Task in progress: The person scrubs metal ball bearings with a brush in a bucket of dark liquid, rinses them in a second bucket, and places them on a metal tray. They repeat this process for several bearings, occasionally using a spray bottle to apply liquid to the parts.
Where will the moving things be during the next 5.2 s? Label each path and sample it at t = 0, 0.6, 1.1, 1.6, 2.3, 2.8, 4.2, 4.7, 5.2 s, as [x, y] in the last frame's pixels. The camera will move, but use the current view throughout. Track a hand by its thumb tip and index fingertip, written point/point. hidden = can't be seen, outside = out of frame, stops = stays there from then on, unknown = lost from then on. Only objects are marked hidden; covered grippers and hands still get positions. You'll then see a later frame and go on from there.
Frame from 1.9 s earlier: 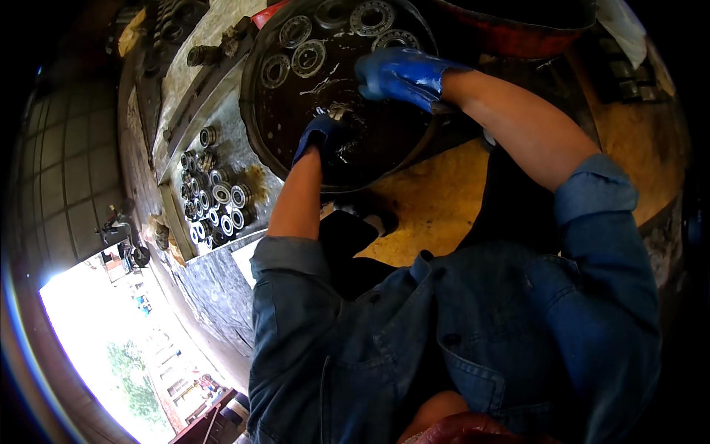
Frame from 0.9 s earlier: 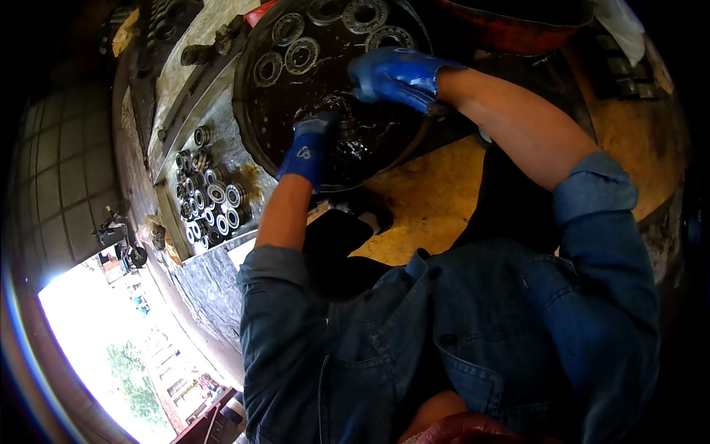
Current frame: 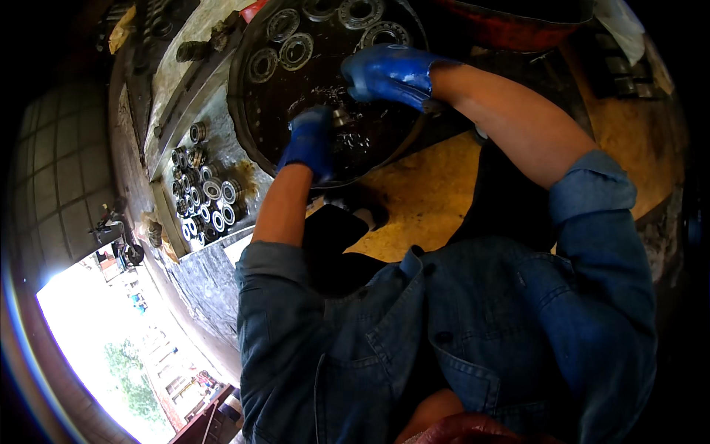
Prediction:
steel double-row roller bearing: [338, 117] [332, 117] [337, 116] [329, 115] [318, 122] [329, 117] [334, 103] [307, 111] [326, 116]
right hand: [358, 94]/[353, 81] [361, 97]/[355, 85] [363, 98]/[359, 86] [356, 99]/[353, 87] [361, 98]/[360, 86] [360, 100]/[358, 85] [369, 93]/[366, 89] [363, 96]/[359, 81] [364, 94]/[359, 81]

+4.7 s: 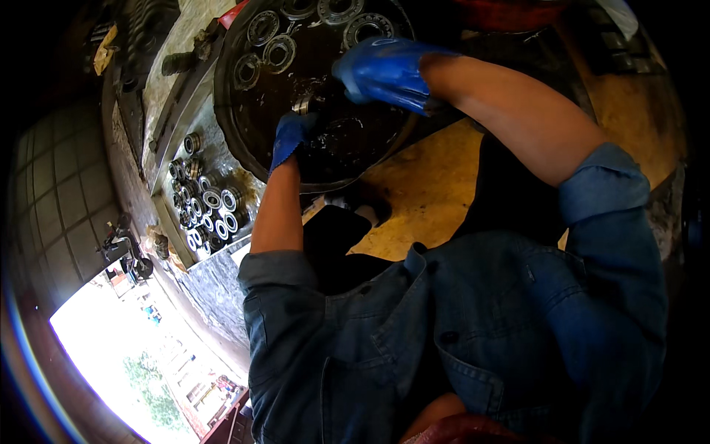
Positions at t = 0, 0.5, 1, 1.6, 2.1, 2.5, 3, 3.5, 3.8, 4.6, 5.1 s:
steel double-row roller bearing: [302, 109] [322, 113] [329, 105] [317, 99] [316, 109] [324, 108] [323, 114] [321, 104] [302, 104] [321, 96] [318, 97]
left hand: [319, 119]/[308, 116] [325, 130]/[316, 123] [333, 116]/[326, 111] [305, 123]/[312, 120] [318, 135]/[330, 131] [312, 119]/[325, 115] [309, 136]/[322, 139] [306, 113]/[321, 113] [292, 120]/[310, 115] [278, 101]/[301, 76] [281, 100]/[303, 80]
right hand: [356, 91]/[351, 76] [358, 89]/[352, 75] [369, 91]/[363, 84] [342, 82]/[347, 67] [312, 96]/[321, 78] [323, 90]/[327, 73] [317, 103]/[322, 91] [320, 91]/[336, 88] [297, 83]/[314, 80] [315, 72]/[325, 62] [304, 74]/[320, 59]

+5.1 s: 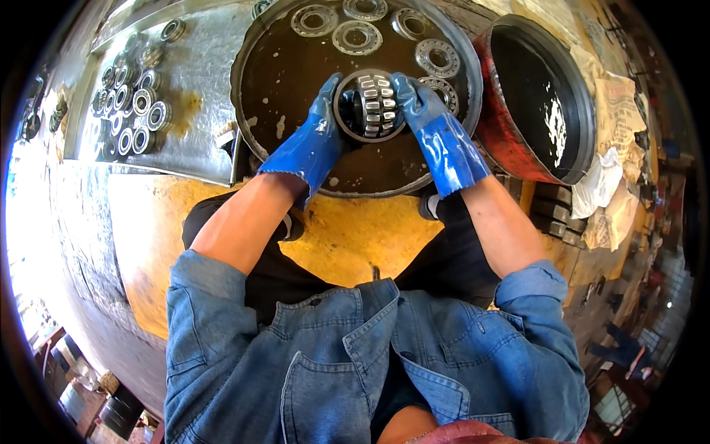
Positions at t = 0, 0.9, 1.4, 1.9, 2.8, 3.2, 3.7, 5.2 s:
steel double-row roller bearing: [369, 105] [374, 117] [383, 110] [389, 103] [382, 113] [355, 123] [342, 111] hidden
left hand: [337, 76]/[371, 81] [346, 87]/[376, 84] [346, 78]/[377, 85] [343, 84]/[367, 91] [396, 82]/[414, 85] [346, 124]/[344, 123] [340, 129]/[338, 124] [339, 96]/[340, 95]
right hand: [392, 82]/[395, 79] [389, 90]/[388, 83] [402, 77]/[400, 76] [415, 71]/[403, 76] [405, 79]/[388, 86] [375, 95]/[385, 98] [335, 122]/[349, 112] [344, 114]/[344, 114]

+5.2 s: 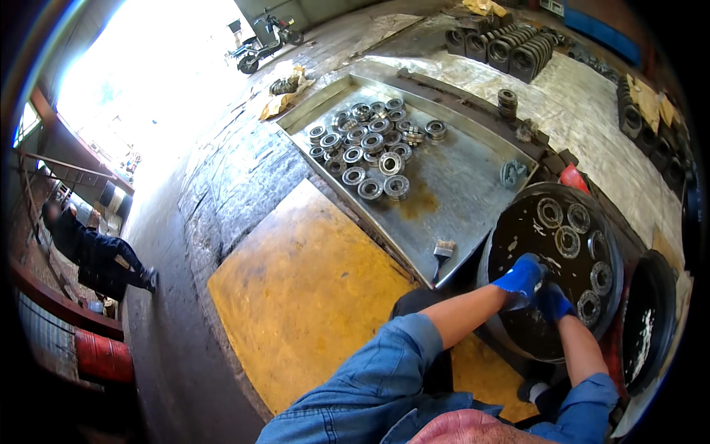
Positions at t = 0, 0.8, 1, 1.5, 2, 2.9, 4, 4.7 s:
steel double-row roller bearing: hidden hidden [539, 283] [533, 292] [532, 290] [535, 295] [527, 302] [532, 287]
left hand: [537, 277]/[537, 277] [539, 274]/[538, 267] [546, 257]/[555, 255] [545, 249]/[549, 246] [542, 247]/[547, 245] [548, 255]/[547, 254] [542, 258]/[546, 254] [534, 261]/[537, 254]

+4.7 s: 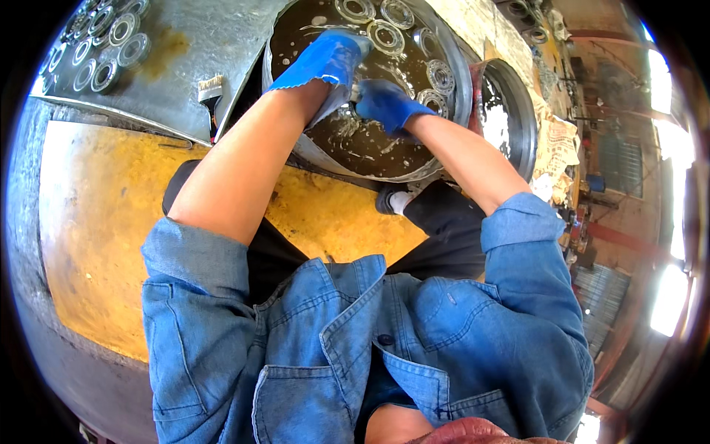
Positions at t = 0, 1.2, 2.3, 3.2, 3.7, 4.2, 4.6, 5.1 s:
steel double-row roller bearing: [357, 98] [391, 106] [390, 75] [397, 104] [384, 113] [288, 3] hidden hidden
left hand: [354, 65]/[356, 56] [380, 101]/[374, 112] [359, 74]/[359, 86] [361, 100]/[357, 107] [354, 132]/[354, 134] outside [355, 87]/[346, 60] [300, 97]/[294, 86]
right hand: [359, 107]/[359, 101] [406, 119]/[397, 103] [450, 88]/[436, 86] [434, 98]/[420, 98] [414, 104]/[407, 100] [419, 106]/[412, 102] [445, 97]/[436, 97] [455, 108]/[454, 105]

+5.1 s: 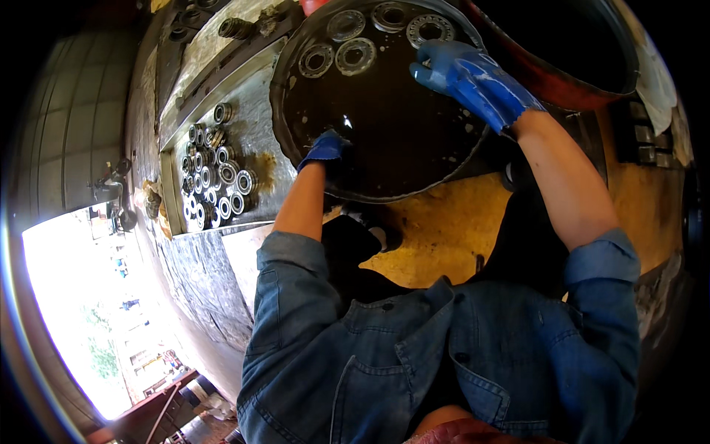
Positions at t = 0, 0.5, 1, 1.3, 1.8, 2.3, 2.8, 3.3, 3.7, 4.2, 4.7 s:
steel roller bearing with brass-toned cage: [355, 55] [355, 55] [345, 58] [351, 73] [364, 140] [365, 136] stops
left hand: [349, 151]/[342, 144] [362, 86]/[351, 63] [354, 72]/[347, 51] [355, 81]/[337, 65] [366, 136]/[369, 145] [367, 124]/[371, 132] [361, 134]/[369, 139] [363, 138]/[371, 139] [371, 143]/[376, 135] [350, 132]/[366, 135] [331, 114]/[338, 103]
right hand: [417, 71]/[428, 60] [403, 82]/[416, 73] [399, 85]/[410, 76] [399, 90]/[408, 79] [403, 96]/[404, 99] [405, 107]/[412, 106] [404, 147]/[394, 137] [384, 137]/[388, 135] [393, 127]/[396, 127] [373, 134]/[380, 117] [371, 136]/[374, 126]

